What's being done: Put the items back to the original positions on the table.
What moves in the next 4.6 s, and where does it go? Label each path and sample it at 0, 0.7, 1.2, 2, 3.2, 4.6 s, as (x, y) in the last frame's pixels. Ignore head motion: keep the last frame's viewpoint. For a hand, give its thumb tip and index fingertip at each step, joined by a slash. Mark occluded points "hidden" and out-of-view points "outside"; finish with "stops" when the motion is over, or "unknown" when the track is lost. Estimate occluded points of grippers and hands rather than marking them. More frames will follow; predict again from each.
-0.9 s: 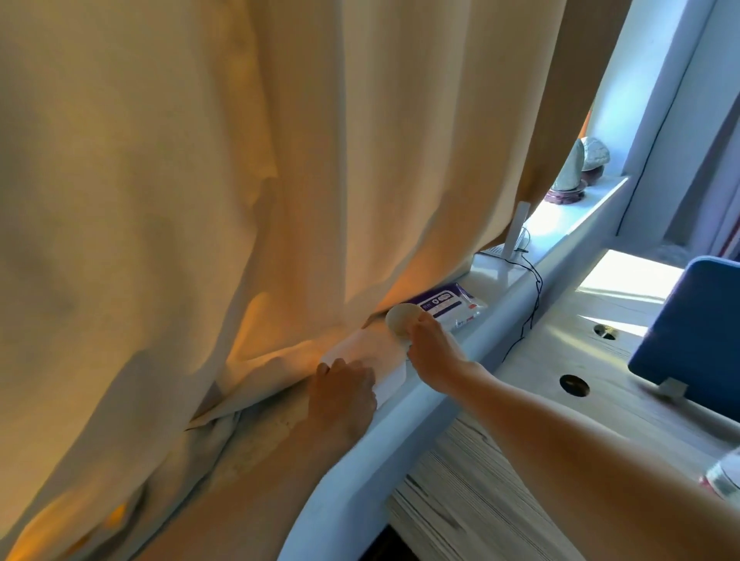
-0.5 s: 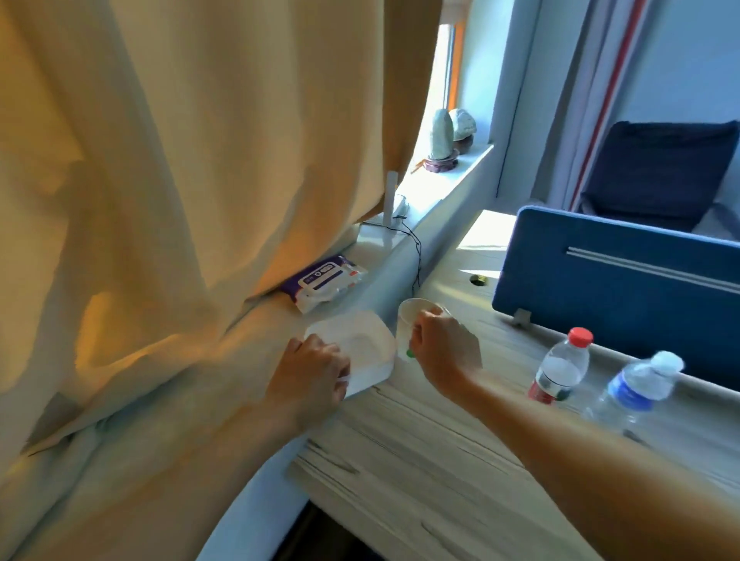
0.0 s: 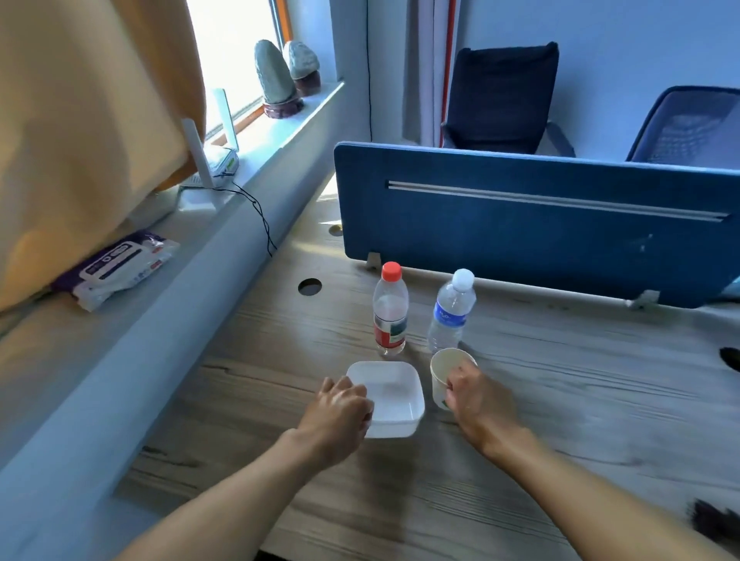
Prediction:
paper cup: (449, 375) hidden hidden hidden (461, 391) (461, 391)
blue and white wet wipes pack: (118, 266) (118, 266) (118, 266) (146, 256) (539, 356) (548, 383)
brown cloth: (717, 524) hidden hidden hidden hidden outside
left hand: (367, 411)/(365, 416) (379, 403)/(377, 390) (158, 292)/(150, 283) (154, 262)/(154, 254) (539, 378)/(542, 380) outside
right hand: (446, 383)/(452, 380) (434, 381)/(443, 363) (222, 300)/(229, 311) (177, 244)/(177, 271) (559, 368)/(547, 360) outside

